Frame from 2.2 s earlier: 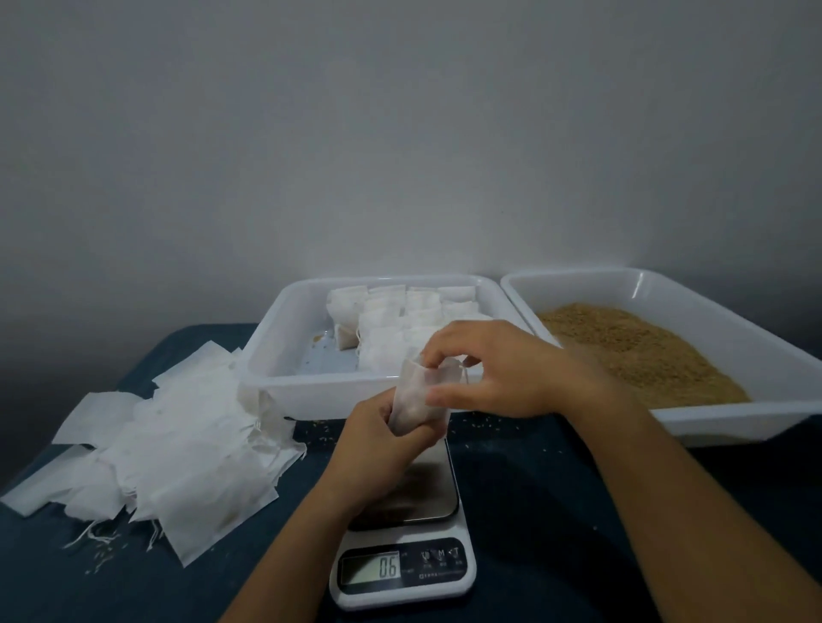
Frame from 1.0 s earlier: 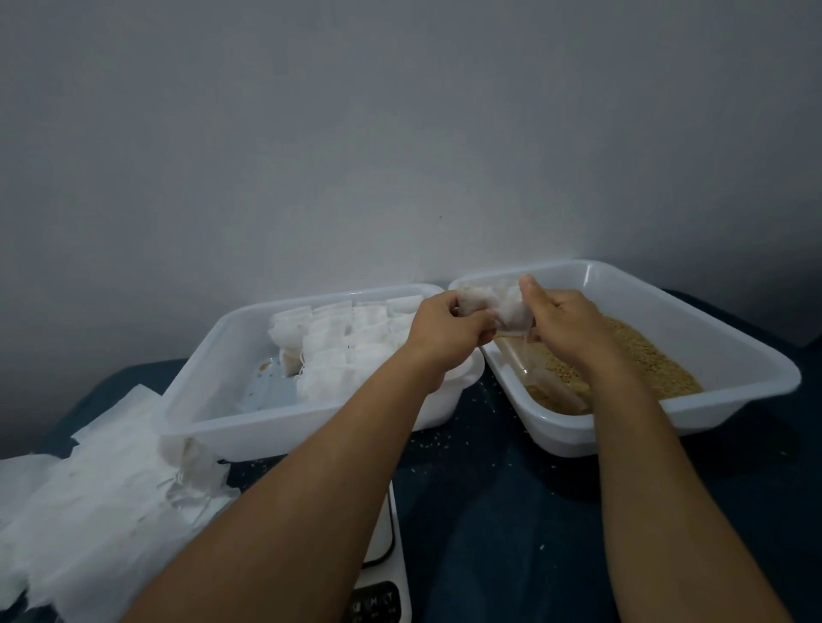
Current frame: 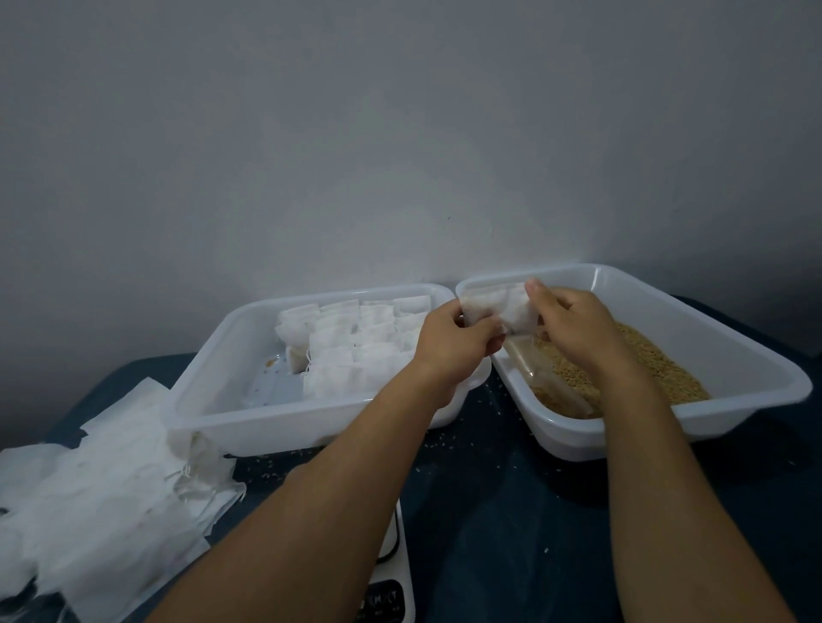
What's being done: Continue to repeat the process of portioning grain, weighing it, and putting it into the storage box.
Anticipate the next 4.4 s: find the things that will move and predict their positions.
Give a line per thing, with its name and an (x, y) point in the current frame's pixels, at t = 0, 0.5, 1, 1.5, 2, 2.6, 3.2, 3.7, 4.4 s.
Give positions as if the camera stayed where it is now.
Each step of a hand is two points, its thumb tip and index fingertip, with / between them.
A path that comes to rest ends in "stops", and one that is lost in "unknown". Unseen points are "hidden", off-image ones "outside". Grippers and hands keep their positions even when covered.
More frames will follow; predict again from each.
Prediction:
white drawstring sachet: (498, 308) (485, 336) (365, 393) (345, 449) (342, 487) (357, 483) (357, 483) (357, 483) (346, 486)
left hand: (497, 323)/(497, 313) (491, 376)/(485, 351) (394, 433)/(383, 403) (330, 448)/(318, 460) (323, 491)/(322, 459) (267, 470)/(268, 457) (280, 471)/(282, 458) stops
right hand: (530, 279)/(518, 313) (467, 295)/(471, 301) (376, 373)/(380, 366) (359, 433)/(362, 444) (349, 481)/(345, 424) (413, 433)/(414, 449) (407, 436)/(410, 448) (386, 431)/(386, 453) (346, 450)/(349, 459)

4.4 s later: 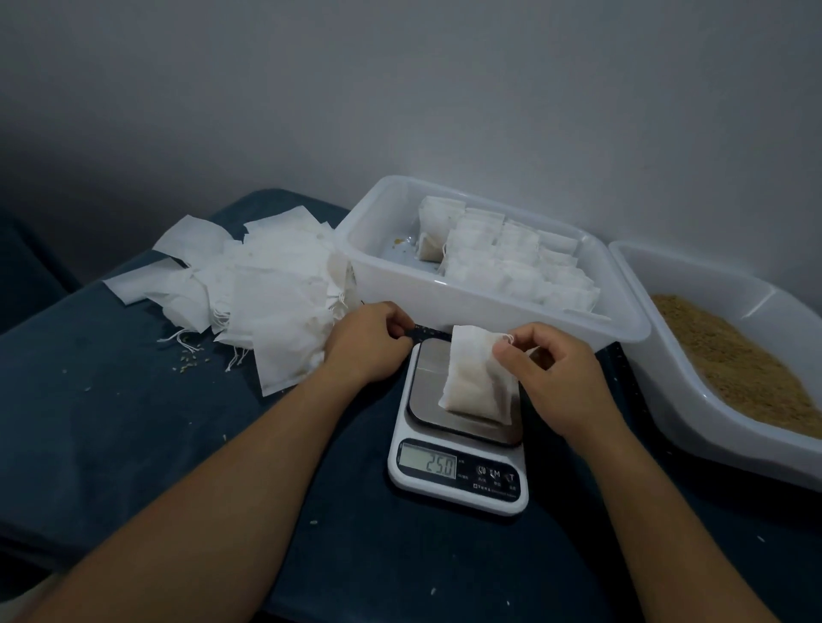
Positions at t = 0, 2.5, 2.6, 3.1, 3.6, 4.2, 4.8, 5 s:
white drawstring sachet: (479, 375) hidden hidden (449, 233) stops
white drawstring sachet: hidden (447, 250) (474, 274) (475, 297) (489, 300) (505, 344) (501, 346) (493, 350)
left hand: (408, 338)/(413, 327) (427, 313)/(427, 300) (438, 298)/(449, 304) (467, 302)/(470, 314) (451, 279)/(422, 281) (499, 337)/(505, 339) (498, 344)/(506, 342) (482, 337)/(487, 340)
right hand: (498, 345)/(501, 353) (475, 270)/(468, 268) (505, 294)/(496, 284) (505, 332)/(523, 292) (511, 334)/(531, 299) (499, 343)/(512, 306) (505, 340)/(513, 306) (506, 344)/(516, 307)

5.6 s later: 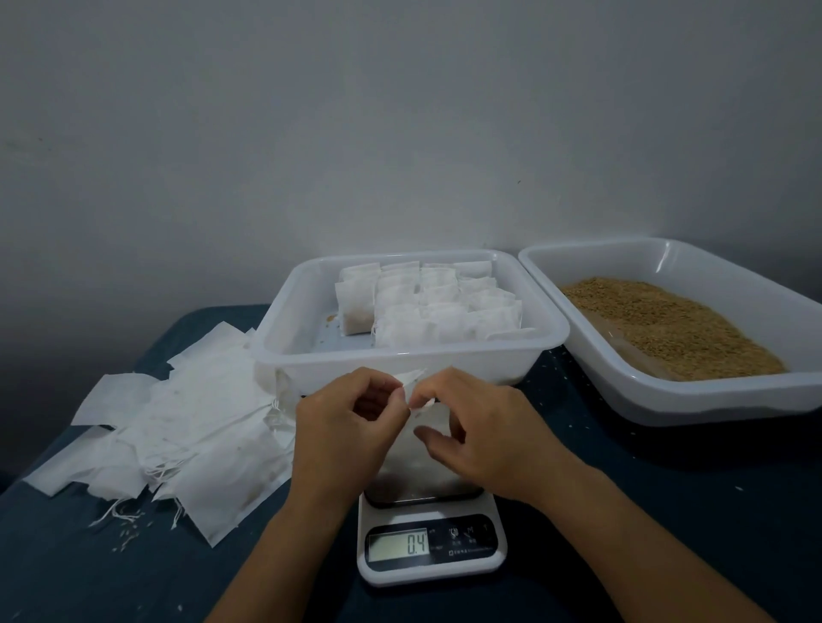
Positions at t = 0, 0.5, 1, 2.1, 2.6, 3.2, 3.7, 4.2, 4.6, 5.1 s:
white drawstring sachet: (414, 401) (422, 420) (461, 390) (466, 391) (466, 389) (456, 385) (448, 382) (427, 376) (422, 378) (434, 385)
clear plastic scoop: (627, 347) (627, 347) (627, 347) (616, 333) (635, 309) (603, 310) (617, 256) (517, 329) (507, 349) (495, 349)
left hand: (402, 392)/(403, 391) (448, 437)/(447, 373) (479, 436)/(496, 414) (490, 405)/(470, 393) (482, 403)/(469, 390) (477, 396)/(460, 386) (470, 393)/(454, 381) (451, 384)/(434, 379) (450, 386)/(426, 372) (459, 396)/(445, 379)
right hand: (420, 430)/(418, 400) (430, 427)/(424, 417) (485, 390)/(474, 399) (627, 348)/(658, 366) (669, 308)/(676, 307) (611, 312)/(626, 329) (636, 269)/(639, 282) (594, 336)/(572, 316) (583, 340)/(562, 323) (564, 325)/(541, 308)

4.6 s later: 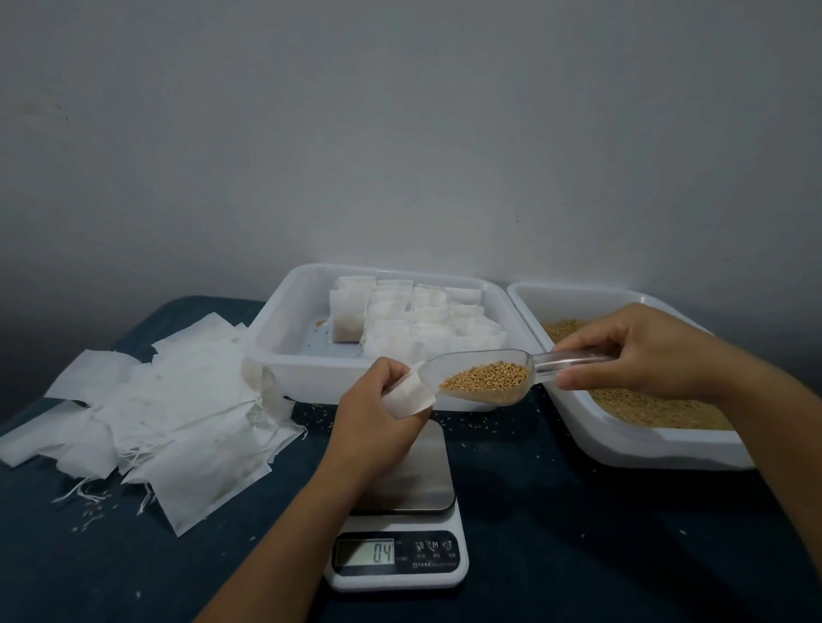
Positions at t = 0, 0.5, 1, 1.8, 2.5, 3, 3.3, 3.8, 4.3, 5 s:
white drawstring sachet: (407, 394) (418, 402) (417, 401) (417, 402) (413, 399) (403, 379) (408, 381) (426, 418) (430, 399) (404, 437)
clear plastic scoop: (495, 378) (486, 377) (485, 377) (490, 376) (495, 380) (481, 360) (453, 309) (445, 296) (441, 311) (399, 346)
left hand: (433, 405)/(412, 389) (440, 416)/(429, 398) (440, 413)/(431, 394) (442, 411)/(433, 391) (442, 403)/(429, 388) (437, 385)/(428, 375) (440, 396)/(437, 383) (449, 396)/(470, 388) (429, 378)/(438, 379) (389, 424)/(385, 403)
right hand: (562, 378)/(544, 360) (547, 363)/(528, 344) (551, 366)/(529, 346) (561, 363)/(535, 343) (567, 374)/(548, 355) (553, 389)/(534, 367) (476, 382)/(481, 379) (448, 379)/(469, 381) (447, 390)/(468, 392) (417, 427)/(440, 424)

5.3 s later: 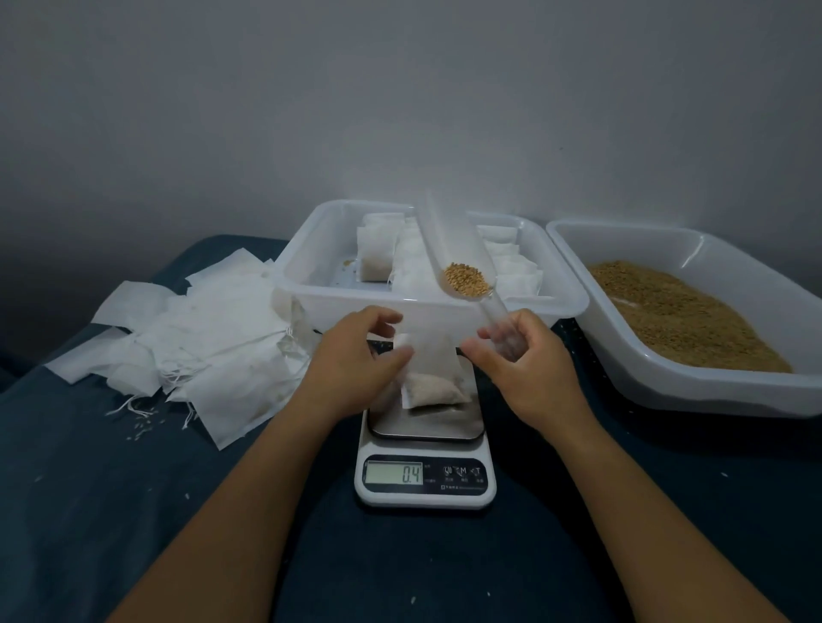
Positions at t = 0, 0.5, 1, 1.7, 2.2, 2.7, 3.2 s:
white drawstring sachet: (433, 374) (431, 373) (431, 373) (432, 374) (402, 265) (371, 254) (373, 255)
clear plastic scoop: (460, 262) (510, 254) (504, 255) (505, 248) (529, 230) (534, 228) (524, 226)
left hand: (406, 345)/(400, 315) (340, 312)/(327, 322) (380, 324)/(367, 322) (413, 337)/(404, 324) (404, 221)/(405, 209) (362, 224)/(366, 232) (382, 216)/(377, 204)
right hand: (463, 343)/(486, 340) (511, 317)/(520, 322) (507, 318)/(514, 323) (507, 319)/(515, 323) (519, 311)/(529, 316) (526, 310)/(534, 313) (521, 312)/(531, 299)

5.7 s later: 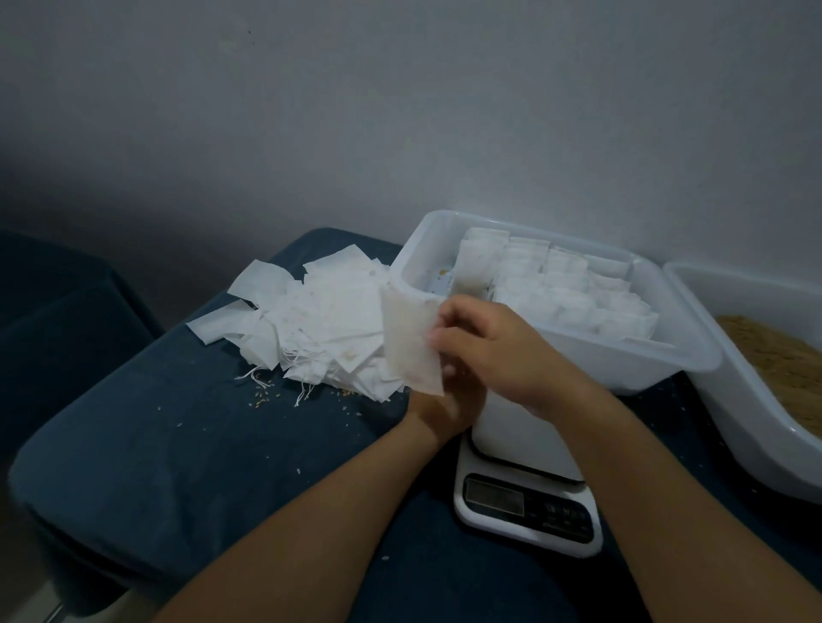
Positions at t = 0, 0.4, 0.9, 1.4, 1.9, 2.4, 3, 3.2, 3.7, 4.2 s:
white drawstring sachet: (414, 339) (541, 367) (533, 351) (548, 352) (564, 377) (541, 378) (563, 390) (572, 393) (475, 289) (441, 271)
right hand: (431, 337)/(437, 344) (568, 362)/(563, 362) (574, 361)/(544, 367) (568, 367)/(558, 379) (564, 376)/(557, 400) (545, 405)/(561, 391) (573, 395)/(572, 389) (595, 384)/(572, 383) (487, 403)/(480, 403) (543, 460)/(532, 480)

